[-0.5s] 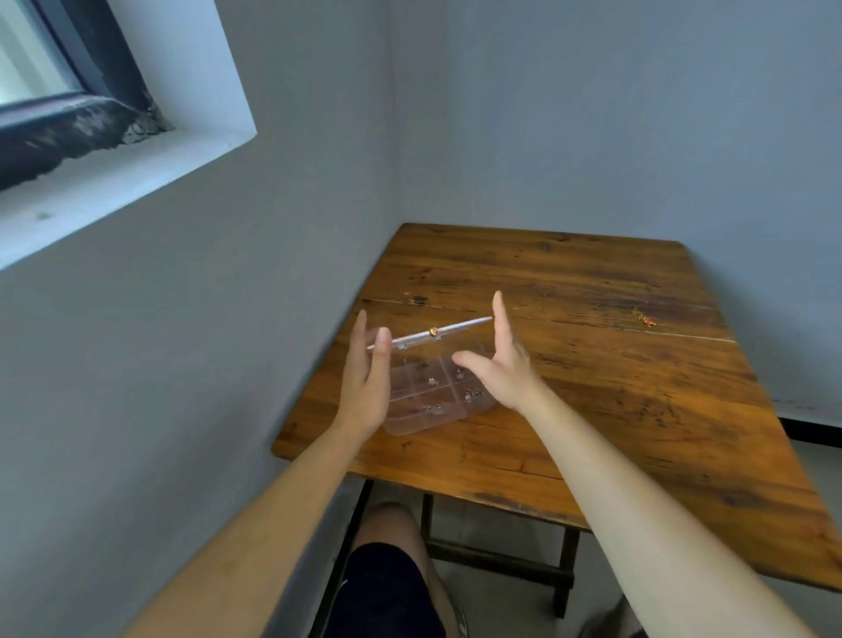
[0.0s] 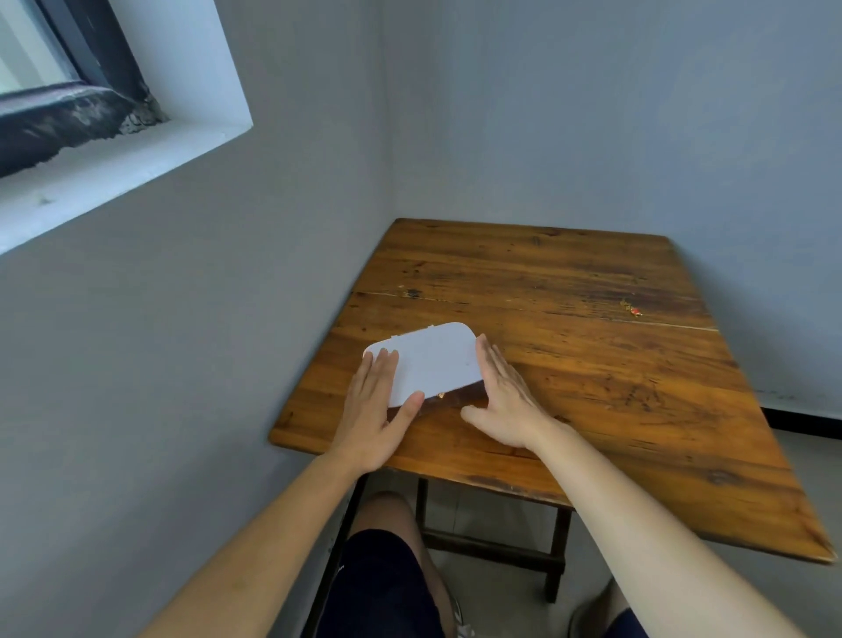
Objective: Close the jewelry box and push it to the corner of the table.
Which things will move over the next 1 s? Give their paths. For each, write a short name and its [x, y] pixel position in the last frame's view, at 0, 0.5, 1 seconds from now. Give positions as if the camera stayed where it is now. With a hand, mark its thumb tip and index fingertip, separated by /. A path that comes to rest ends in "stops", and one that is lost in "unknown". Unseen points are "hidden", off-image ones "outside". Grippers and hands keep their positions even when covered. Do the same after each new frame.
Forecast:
clear jewelry box with white lid: [425, 364] [420, 346] [377, 296]
left hand: [418, 393]/[395, 350] [416, 376]/[399, 342] [392, 319]/[366, 299]
right hand: [461, 406]/[479, 335] [457, 411]/[487, 362] [459, 409]/[489, 361]

